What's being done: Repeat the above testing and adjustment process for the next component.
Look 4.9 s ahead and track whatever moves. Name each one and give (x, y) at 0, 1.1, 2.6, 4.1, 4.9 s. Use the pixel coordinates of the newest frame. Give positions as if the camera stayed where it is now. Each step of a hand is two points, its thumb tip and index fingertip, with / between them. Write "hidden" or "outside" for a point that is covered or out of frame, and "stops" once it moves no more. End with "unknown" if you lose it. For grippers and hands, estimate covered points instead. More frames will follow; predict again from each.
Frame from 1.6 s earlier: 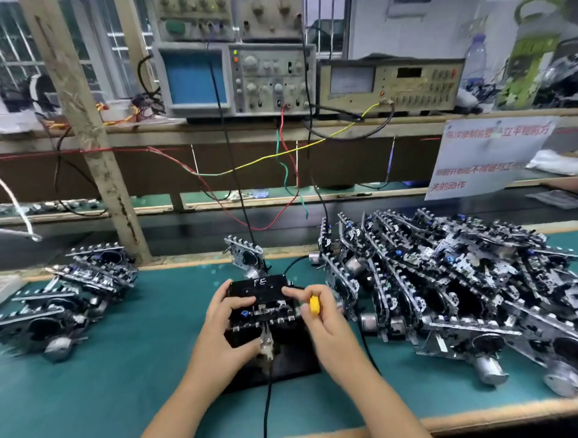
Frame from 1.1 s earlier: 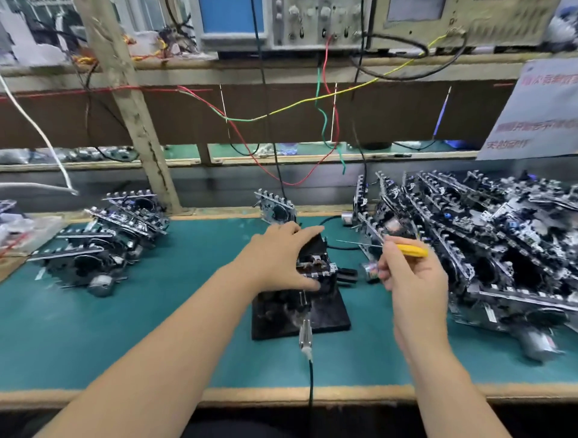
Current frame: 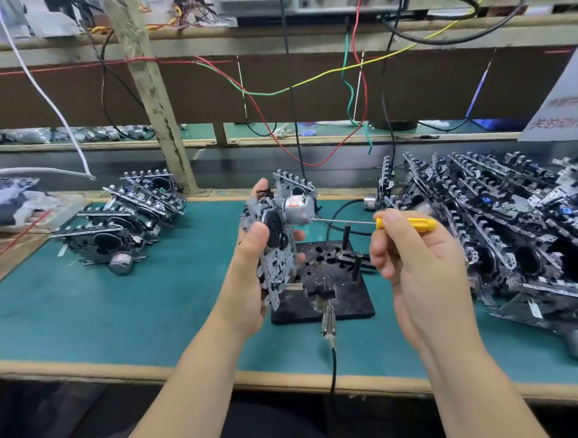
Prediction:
yellow-handled screwdriver: (384, 223) (397, 215) (435, 232) (362, 217) (368, 223)
black test cassette marked FE: hidden hidden (339, 219) (313, 230) (314, 232)
metal cassette deck mechanism: (276, 244) (290, 244) (335, 245) (314, 256) (316, 258)
left hand: (270, 213)/(282, 195) (283, 218)/(299, 206) (355, 260)/(346, 189) (289, 284)/(291, 199) (289, 280)/(289, 209)
right hand: (387, 212)/(379, 226) (406, 207)/(413, 201) (429, 224)/(420, 213) (344, 275)/(360, 232) (344, 277)/(354, 235)

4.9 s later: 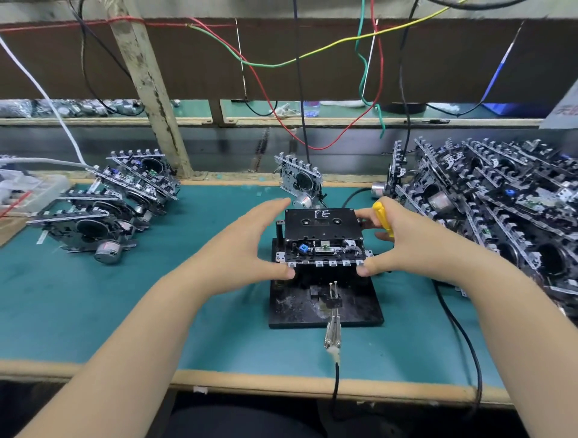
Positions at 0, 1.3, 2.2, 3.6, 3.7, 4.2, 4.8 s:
yellow-handled screwdriver: (382, 215) (388, 243) stops
metal test clip with black cable: (333, 331) (330, 284) stops
left hand: (293, 275)/(294, 198) (342, 286)/(324, 232) (344, 294)/(330, 238) stops
right hand: (353, 273)/(365, 228) (347, 273)/(350, 238) (349, 270)/(351, 231) stops

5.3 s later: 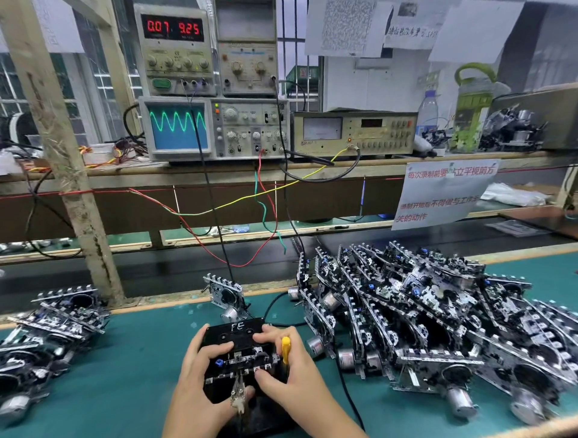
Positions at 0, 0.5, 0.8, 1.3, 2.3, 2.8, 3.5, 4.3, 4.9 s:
yellow-handled screwdriver: (285, 347) (325, 341) (321, 333) (301, 316) (294, 324) (296, 322) (330, 316) (318, 330) (294, 344)
black test cassette marked FE: (236, 336) (239, 333) (258, 336) hidden hidden hidden (216, 312) (258, 333) (233, 337)
metal cassette deck mechanism: (241, 362) (245, 361) (253, 359) (213, 337) (203, 352) (208, 357) (222, 323) (255, 359) (235, 363)
metal test clip with black cable: (238, 391) outside stops
left hand: (256, 398)/(240, 349) (231, 374)/(236, 345) (272, 381)/(267, 310) (205, 310)/(237, 310) (218, 342)/(209, 298) (207, 337)/(214, 300) (247, 338)/(227, 274) (270, 378)/(262, 304) (239, 419)/(233, 347)
right hand: (256, 372)/(256, 341) (317, 328)/(307, 350) (311, 330)/(314, 333) (301, 312)/(299, 311) (290, 319)/(290, 319) (292, 316)/(292, 318) (321, 311)/(318, 304) (309, 326)/(302, 328) (274, 361)/(280, 345)

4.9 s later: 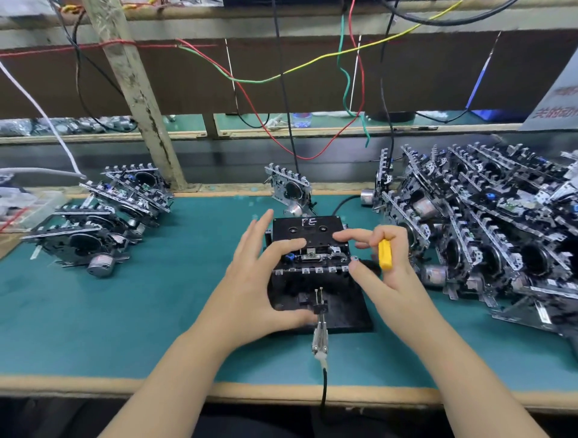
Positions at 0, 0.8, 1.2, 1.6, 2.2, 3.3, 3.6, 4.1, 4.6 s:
yellow-handled screwdriver: (385, 251) (380, 261) (379, 261) (382, 259) (382, 258) (376, 260) (376, 259) (378, 259) (381, 260)
metal cassette deck mechanism: (310, 260) (314, 259) (319, 263) stops
metal test clip with black cable: (321, 337) (316, 290) stops
left hand: (313, 316)/(308, 243) (326, 291)/(304, 241) stops
right hand: (353, 265)/(368, 250) (342, 281)/(359, 254) (335, 276)/(357, 247) (340, 273)/(363, 247) (333, 274)/(364, 249) (339, 274)/(363, 253) (339, 275)/(361, 253) (338, 274)/(363, 251) (335, 275)/(360, 248)

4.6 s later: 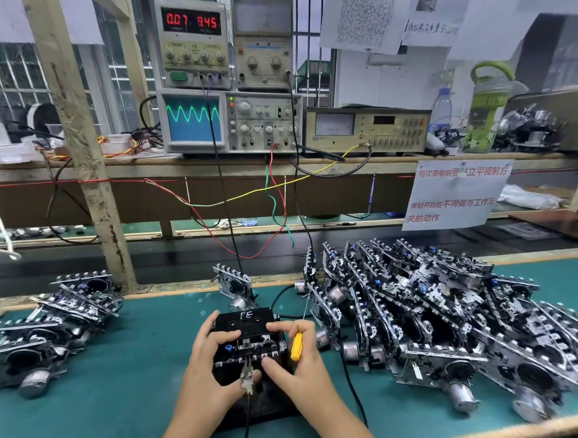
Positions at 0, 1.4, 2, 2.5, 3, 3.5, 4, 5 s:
yellow-handled screwdriver: (298, 341) (279, 342) (332, 277) (536, 212) (513, 256) (421, 265) (261, 324) (168, 355)
black test cassette marked FE: (245, 324) (174, 342) (171, 360) (169, 377) stops
metal cassette deck mechanism: (249, 350) (246, 340) (294, 289) (495, 216) (484, 255) (465, 256) hidden hidden
metal test clip with black cable: (247, 376) (251, 421) stops
left hand: (262, 379)/(247, 337) (187, 340)/(165, 351) (282, 310)/(254, 261) (477, 208)/(462, 201) (442, 214)/(444, 232) (348, 259)/(374, 264) (225, 316)/(244, 298) (91, 359)/(28, 336)
right hand: (265, 359)/(281, 334) (267, 360)/(263, 329) (286, 299)/(322, 280) (481, 227)/(524, 210) (481, 258)/(507, 252) (396, 267)/(419, 260) (226, 333)/(247, 322) (134, 367)/(150, 360)

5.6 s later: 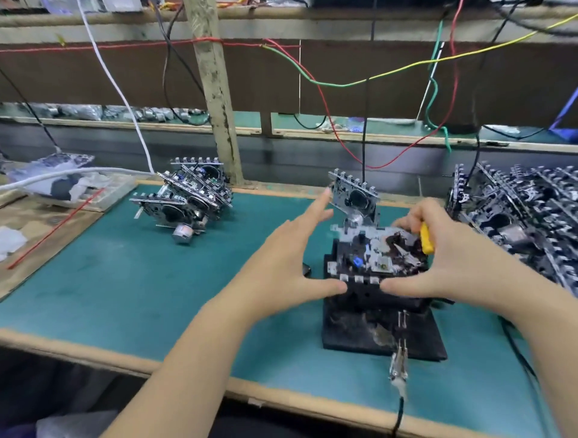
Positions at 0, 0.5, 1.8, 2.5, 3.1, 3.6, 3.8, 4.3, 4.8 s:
yellow-handled screwdriver: (425, 233) (434, 243) (478, 244) (466, 261) (465, 265) (522, 232) (515, 235) (472, 280) (459, 280)
black test cassette marked FE: (306, 270) (306, 270) (394, 245) (393, 249) (385, 248) (386, 245) (389, 247) (394, 245) (395, 247)
metal cassette deck mechanism: (375, 256) (388, 263) (411, 281) (416, 282) (413, 286) (416, 268) (420, 270) (446, 273) (451, 279)
metal test clip with black cable: (399, 364) (399, 364) (399, 364) (399, 364) (397, 312) (396, 309) (397, 311) (392, 304) (392, 306)
left hand: (349, 288)/(330, 188) (347, 291)/(344, 217) (377, 254)/(383, 236) (369, 290)/(382, 256) (395, 315)/(393, 270) (400, 312)/(391, 262) (405, 312)/(389, 261) (399, 315)/(391, 265) (400, 316)/(392, 267)
right hand: (377, 291)/(409, 236) (398, 306)/(421, 246) (436, 270)/(458, 246) (429, 248)/(451, 259) (426, 258)/(452, 264) (491, 219)/(461, 228) (483, 226)/(460, 222) (429, 280)/(442, 262) (422, 289)/(435, 260)

